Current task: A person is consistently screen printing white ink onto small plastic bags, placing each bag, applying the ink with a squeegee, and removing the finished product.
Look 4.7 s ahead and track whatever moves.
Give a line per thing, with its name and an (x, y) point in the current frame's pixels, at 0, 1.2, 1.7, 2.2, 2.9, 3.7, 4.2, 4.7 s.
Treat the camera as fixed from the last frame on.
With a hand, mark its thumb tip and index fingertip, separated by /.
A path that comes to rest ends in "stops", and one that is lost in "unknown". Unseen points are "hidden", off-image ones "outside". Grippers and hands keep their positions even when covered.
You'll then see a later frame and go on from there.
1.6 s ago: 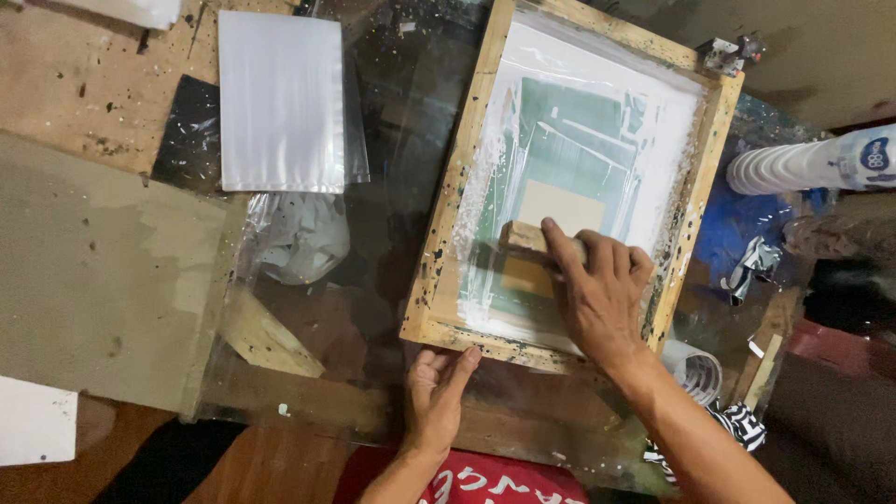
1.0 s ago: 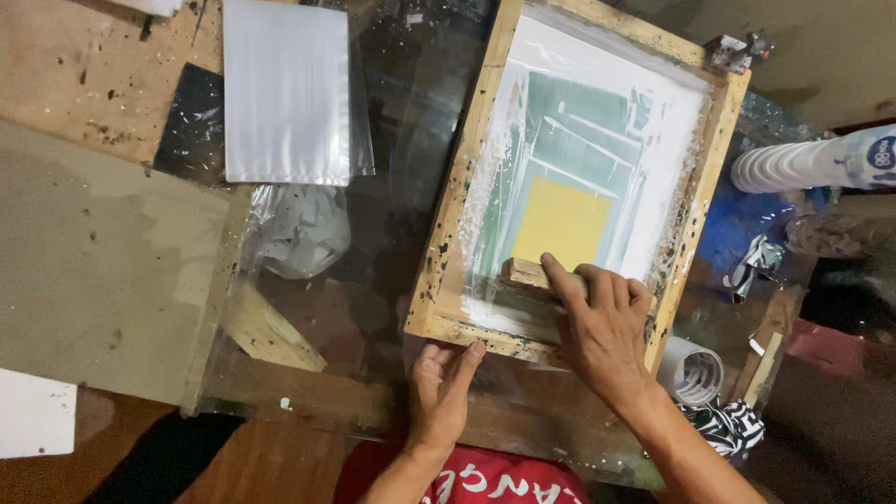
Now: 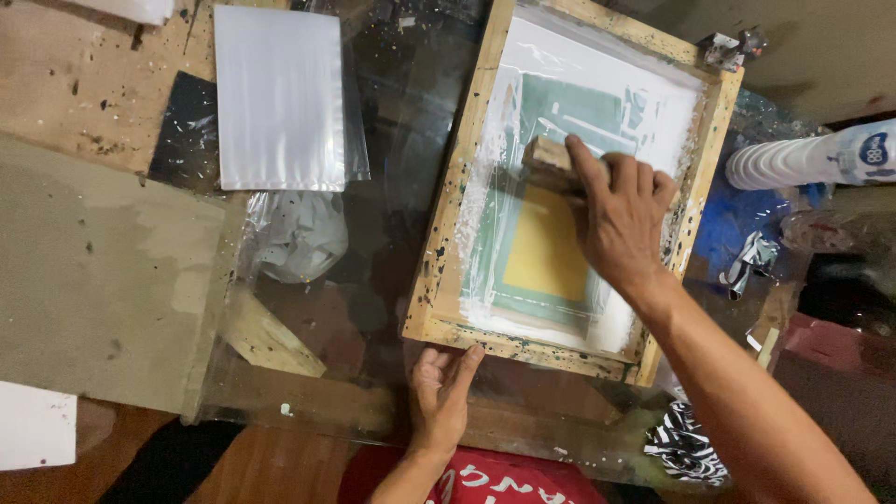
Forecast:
wooden squeegee: (588, 171) hidden hidden hidden hidden hidden outside (685, 191)
wooden screen printing frame: (574, 185) (689, 35) (777, 43) (819, 43) (761, 74) (751, 65) (831, 143) (578, 193)
small plastic bag with white print: hidden (555, 234) (554, 233) (563, 235) (228, 254) (248, 244) stops
left hand: (476, 357)/(472, 347) (537, 169)/(538, 152) (540, 168)/(541, 160) (558, 171)/(559, 171) (125, 216)/(79, 168) (522, 305)/(547, 236) (551, 341)/(522, 286) (480, 412)/(442, 357)
right hand: (580, 211)/(575, 148) outside outside outside outside outside outside (688, 219)/(692, 184)

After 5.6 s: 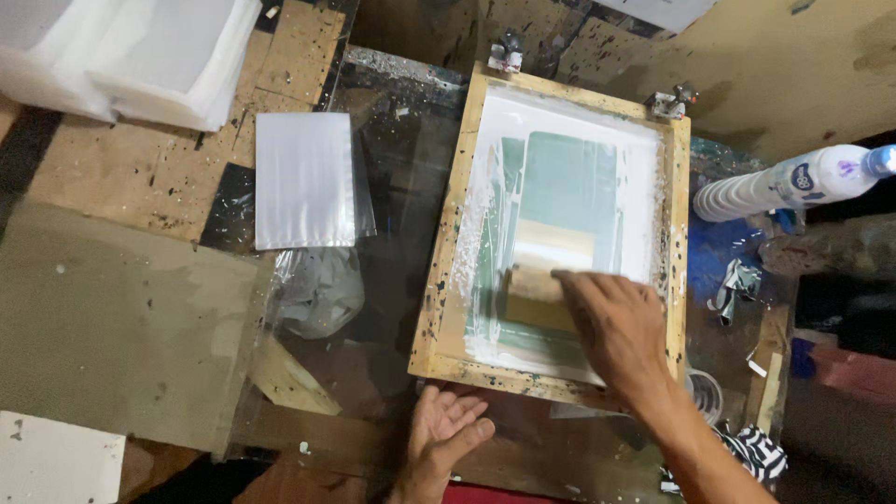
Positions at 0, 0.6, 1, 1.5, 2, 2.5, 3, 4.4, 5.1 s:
wooden squeegee: (574, 290) (563, 324) (578, 182) (556, 313) (555, 276) (554, 273) (553, 284) (564, 177) hidden
wooden screen printing frame: (563, 238) (561, 240) (560, 240) (554, 236) (549, 224) (547, 223) (548, 226) (554, 228) (652, 145)
left hand: (484, 432)/(450, 398) (491, 425)/(453, 413) (489, 409)/(464, 403) (477, 389)/(468, 386) (476, 386)/(466, 377) (475, 386)/(466, 380) (475, 387)/(466, 381) (480, 390)/(464, 374) (560, 252)/(559, 233)
right hand: (567, 304)/(558, 280) (572, 345)/(549, 306) (573, 208)/(564, 171) (563, 351)/(542, 296) (555, 308)/(538, 262) (546, 307)/(541, 254) (543, 318)/(538, 271) (561, 216)/(547, 159) (849, 214)/(894, 125)

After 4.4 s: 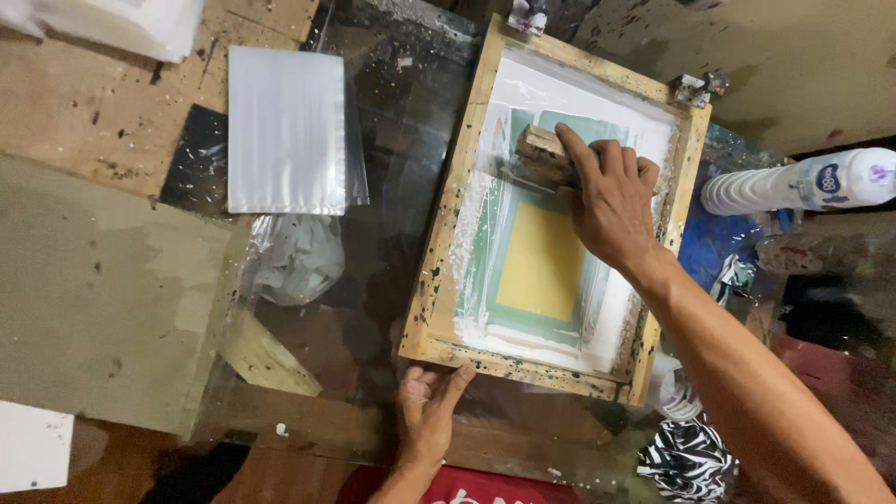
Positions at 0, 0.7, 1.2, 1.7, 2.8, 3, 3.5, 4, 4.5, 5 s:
wooden squeegee: (581, 158) hidden hidden outside outside outside outside outside (645, 337) (589, 299)
wooden screen printing frame: (560, 213) (706, 136) (702, 91) (826, 100) (854, 147) (830, 150) (882, 163) (820, 209) (581, 223) (574, 221)
small plastic bag with white print: hidden (551, 262) (551, 262) (562, 257) (273, 326) (389, 374) (389, 374) (389, 374) hidden hidden
left hand: (469, 378)/(452, 359) (595, 253)/(594, 230) (528, 197)/(532, 180) (530, 196)/(533, 187) (80, 250)/(82, 246) (174, 258)/(153, 215) (512, 332)/(529, 260) (534, 370)/(500, 312) (479, 434)/(441, 408) (484, 427)/(456, 390)
right hand: (571, 201)/(566, 137) (890, 230)/outside outside outside outside outside outside outside (642, 376)/(640, 309) (584, 314)/(578, 272)

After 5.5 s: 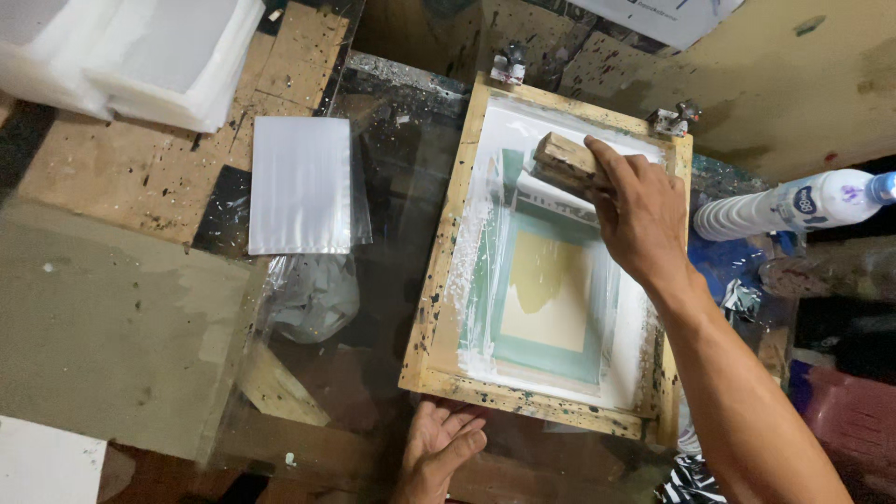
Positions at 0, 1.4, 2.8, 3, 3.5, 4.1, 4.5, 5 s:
wooden squeegee: (595, 172) (558, 316) (553, 249) (560, 199) (545, 315) (548, 285) (557, 194) (536, 327)
wooden screen printing frame: (557, 255) (553, 252) (549, 243) (548, 245) (550, 243) (545, 241) stops
left hand: (475, 435)/(450, 402) (477, 434)/(460, 412) (470, 403)/(463, 403) (469, 403)/(462, 402) (470, 403)/(463, 395) (468, 402)/(462, 392) stops
right hand: (597, 203)/(594, 149) (562, 331)/(544, 297) (549, 283)/(539, 232) (556, 245)/(546, 186) (552, 345)/(527, 300) (547, 316)/(535, 270) (559, 241)/(547, 182) (544, 359)/(521, 314)

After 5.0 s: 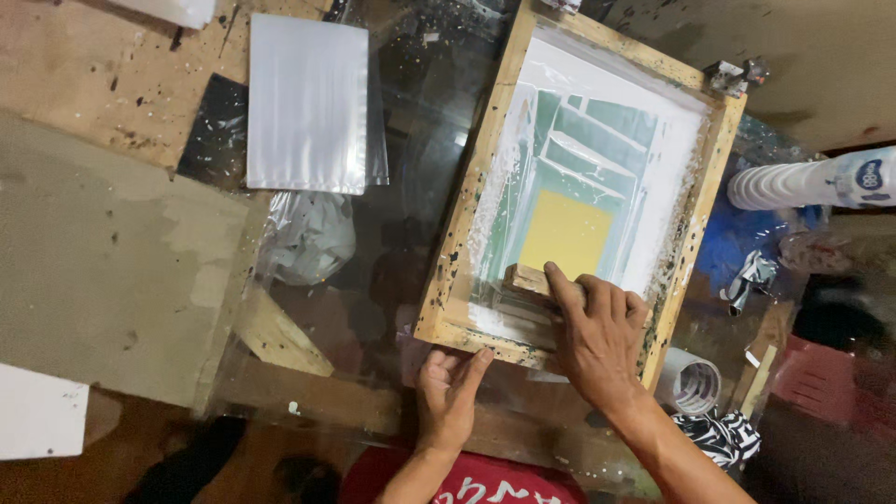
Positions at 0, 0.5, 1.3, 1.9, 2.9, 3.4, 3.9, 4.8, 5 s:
wooden squeegee: (567, 291) (599, 177) outside hidden hidden hidden hidden outside outside
wooden screen printing frame: (582, 196) (585, 196) (749, 156) (716, 88) (790, 90) (802, 93) (845, 103) outside outside
small plastic bag with white print: hidden hidden (590, 263) (590, 263) (637, 252) (693, 266) (294, 289) (507, 349) (507, 349)
left hand: (487, 362)/(478, 347) (488, 363)/(477, 346) (627, 283)/(632, 271) (558, 182)/(558, 173) (591, 192)/(585, 194) (593, 200)/(591, 197) (152, 212)/(149, 206) (539, 317)/(560, 256) (537, 315)/(560, 253)
right hand: (571, 324)/(554, 277) (585, 218)/(589, 159) outside outside outside outside unknown

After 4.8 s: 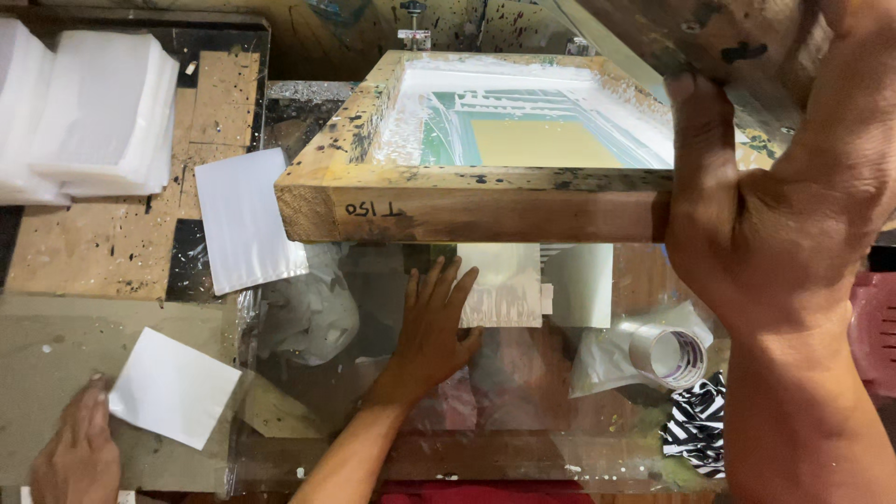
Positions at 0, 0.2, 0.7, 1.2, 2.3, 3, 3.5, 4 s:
wooden squeegee: (742, 56) (736, 73) (578, 309) (515, 122) (529, 338) (497, 175) (503, 304) (494, 303)
wooden screen printing frame: (532, 140) (529, 146) (520, 211) (519, 239) (500, 228) (500, 230) (500, 228) (495, 223)
left hand: (482, 337)/(477, 278) (480, 335)/(476, 276) (477, 443)/(435, 371) (438, 393)/(452, 384) (469, 432)/(445, 410) (472, 427)/(443, 417) (459, 396)/(451, 401) (455, 394)/(448, 390)
right hand: (700, 81)/outside (703, 98)/outside (603, 337)/(600, 308) (525, 151)/(511, 123) (542, 374)/(513, 325) (499, 195)/(482, 164) (518, 334)/(487, 289) (507, 332)/(481, 292)

